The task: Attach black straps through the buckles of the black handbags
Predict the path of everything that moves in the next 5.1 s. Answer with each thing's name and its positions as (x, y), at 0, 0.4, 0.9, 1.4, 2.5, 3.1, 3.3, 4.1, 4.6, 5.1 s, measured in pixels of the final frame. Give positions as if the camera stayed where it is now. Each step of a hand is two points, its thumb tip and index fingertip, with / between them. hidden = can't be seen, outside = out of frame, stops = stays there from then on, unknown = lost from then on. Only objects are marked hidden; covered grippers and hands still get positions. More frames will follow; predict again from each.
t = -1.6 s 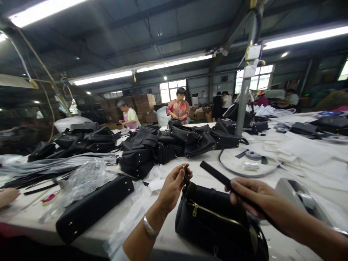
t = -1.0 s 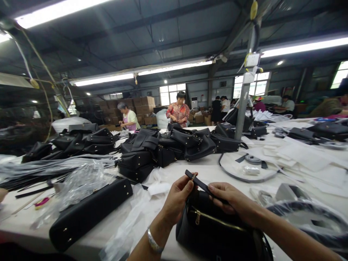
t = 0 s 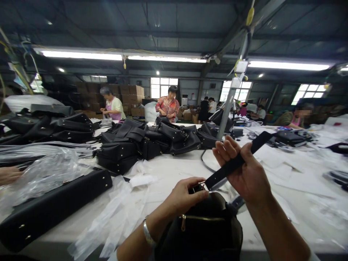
black handbag with gold zipper: (202, 233) (204, 229) (204, 227) (206, 227) (215, 220) (207, 230) (203, 233) (201, 232) (201, 233) (201, 231)
black strap partly wrapped in plastic: (234, 164) (239, 165) (230, 174) (230, 178) (250, 170) (248, 198) (239, 210) (211, 196) (204, 194) (191, 193)
left hand: (211, 193)/(211, 182) (206, 188)/(208, 181) (208, 190)/(211, 182) (208, 184)/(208, 177) (200, 191)/(199, 180) (194, 203)/(194, 186) (201, 221)/(202, 194) (192, 204)/(190, 194) (188, 198)/(185, 190) (162, 188)/(159, 185)
right hand: (249, 138)/(228, 136) (270, 146)/(254, 142) (215, 177)/(211, 181) (220, 179)/(213, 181) (279, 166)/(271, 160) (271, 162)/(261, 164) (231, 179)/(237, 194) (206, 195)/(217, 210) (194, 199)/(195, 194) (196, 196)/(192, 189)

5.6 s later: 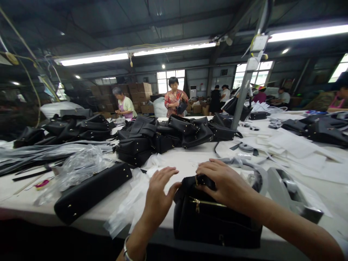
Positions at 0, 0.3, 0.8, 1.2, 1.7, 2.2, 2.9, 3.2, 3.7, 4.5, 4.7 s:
black strap partly wrapped in plastic: (204, 181) (208, 178) (210, 174) (213, 176) (218, 185) (214, 182) (215, 182) (211, 178) (213, 169) (206, 178) (205, 178)
left hand: (178, 182)/(178, 173) (199, 182)/(201, 174) (204, 182)/(204, 175) (210, 184)/(208, 176) (211, 185)/(210, 176) (201, 185)/(203, 175) (200, 184)/(204, 174) (200, 183)/(210, 181) (198, 182)/(205, 182) (173, 187)/(180, 182) (184, 188)/(186, 176)
right hand: (201, 183)/(197, 179) (207, 185)/(205, 175) (210, 177)/(209, 178) (214, 180)/(210, 177) (226, 184)/(213, 175) (217, 186)/(206, 173) (219, 191)/(221, 191) (225, 186)/(217, 185) (211, 184)/(209, 155) (211, 185)/(207, 178) (210, 186)/(205, 178)

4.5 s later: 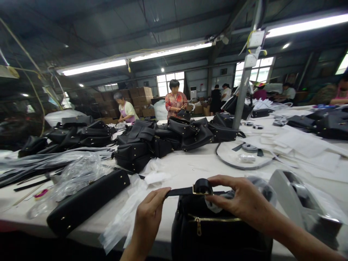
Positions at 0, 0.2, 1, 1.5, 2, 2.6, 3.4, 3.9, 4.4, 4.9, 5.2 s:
black handbag with gold zipper: (219, 232) (219, 233) (227, 252) (218, 244) (216, 244) (215, 245) (218, 245) (221, 243) (221, 239) (216, 241) (216, 239)
black strap partly wrapped in plastic: (201, 186) (199, 187) (223, 207) (220, 202) (219, 201) (218, 203) (215, 198) (213, 196) (202, 187) (197, 192) (198, 189)
left hand: (166, 197)/(174, 191) (176, 199)/(180, 185) (219, 206)/(220, 199) (218, 207)/(216, 201) (217, 204)/(215, 201) (215, 206)/(212, 201) (214, 199)/(207, 197) (215, 187)/(212, 199) (186, 175)/(194, 186) (180, 210)/(184, 196) (176, 214)/(179, 197)
right hand: (206, 195)/(202, 188) (205, 197)/(199, 187) (229, 207)/(226, 198) (221, 206)/(220, 194) (220, 204)/(220, 192) (220, 205)/(218, 193) (218, 201)/(214, 193) (224, 197)/(213, 183) (211, 184)/(202, 178) (210, 183)/(204, 176) (211, 183)/(206, 176)

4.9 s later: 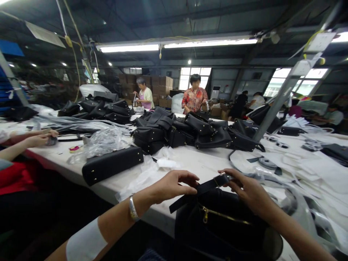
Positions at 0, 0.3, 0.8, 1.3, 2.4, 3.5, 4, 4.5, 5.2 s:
black handbag with gold zipper: (226, 228) (226, 226) (234, 230) (240, 233) (220, 225) (227, 234) stops
black strap partly wrapped in plastic: (213, 183) (215, 181) (224, 181) (241, 176) (214, 178) (231, 178) (242, 171) (249, 178) (237, 184)
left hand: (198, 193)/(201, 183) (192, 195)/(196, 182) (205, 188)/(205, 176) (219, 195)/(216, 185) (205, 188)/(204, 183) (212, 193)/(211, 179) (222, 184)/(222, 180) (225, 188)/(221, 187) (223, 188)/(218, 184)
right hand: (227, 180)/(221, 172) (228, 181)/(224, 174) (234, 181)/(225, 172) (260, 182)/(249, 168) (220, 179)/(213, 180) (238, 167)/(234, 170) (253, 168)/(251, 171) (239, 177)/(232, 175) (233, 183)/(218, 169)

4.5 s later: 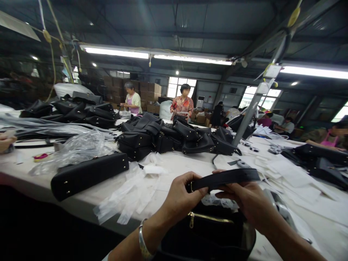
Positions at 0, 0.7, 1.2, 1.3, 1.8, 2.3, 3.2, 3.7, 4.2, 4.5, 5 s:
black handbag with gold zipper: (209, 231) (210, 231) (209, 231) (208, 231) (211, 229) (211, 230) (212, 228) (213, 221) (213, 222) (213, 224) (212, 227)
black strap partly wrapped in plastic: (227, 177) (218, 184) (210, 170) (198, 194) (180, 149) (173, 153) (183, 146) (193, 145) (197, 174) (186, 188) (179, 191)
left hand: (209, 188)/(206, 188) (207, 188)/(203, 185) (205, 185)/(205, 180) (206, 186)/(204, 179) (203, 179)/(196, 170) (187, 187)/(191, 184) (191, 174)/(193, 176) (200, 191)/(198, 175) (163, 202)/(160, 200) (142, 205)/(140, 204) (127, 191)/(126, 191)
right hand: (220, 177)/(215, 176) (215, 183)/(203, 171) (209, 181)/(203, 180) (210, 188)/(197, 174) (204, 184)/(194, 172) (205, 186)/(195, 176) (206, 186)/(196, 177) (207, 183)/(200, 175) (214, 185)/(207, 177) (212, 187)/(204, 179) (214, 184)/(206, 172)

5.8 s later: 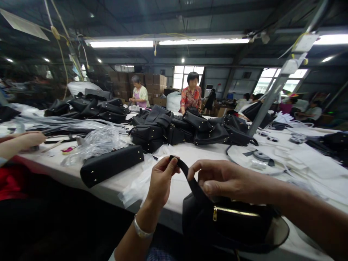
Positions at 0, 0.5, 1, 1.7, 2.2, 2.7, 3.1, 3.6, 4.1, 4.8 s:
black handbag with gold zipper: (231, 223) (227, 214) (229, 215) (231, 219) (229, 216) stops
black strap partly wrapped in plastic: (193, 184) (227, 145) (214, 185) (212, 190) (209, 188) (210, 191) (210, 191) (209, 190) (212, 192) (212, 191)
left hand: (176, 159)/(177, 158) (194, 169)/(194, 161) (206, 194)/(203, 183) (209, 200)/(204, 189) (208, 198)/(203, 186) (209, 199)/(206, 190) (213, 201)/(208, 191) (213, 201)/(208, 191) (217, 202)/(212, 194) (208, 199)/(206, 193)
right hand: (199, 189)/(191, 186) (224, 149)/(219, 158) (219, 183)/(228, 194) (212, 188)/(224, 197) (208, 187)/(219, 195) (210, 189)/(220, 198) (211, 190)/(223, 199) (211, 190)/(220, 198) (215, 191)/(226, 199) (215, 187)/(211, 185)

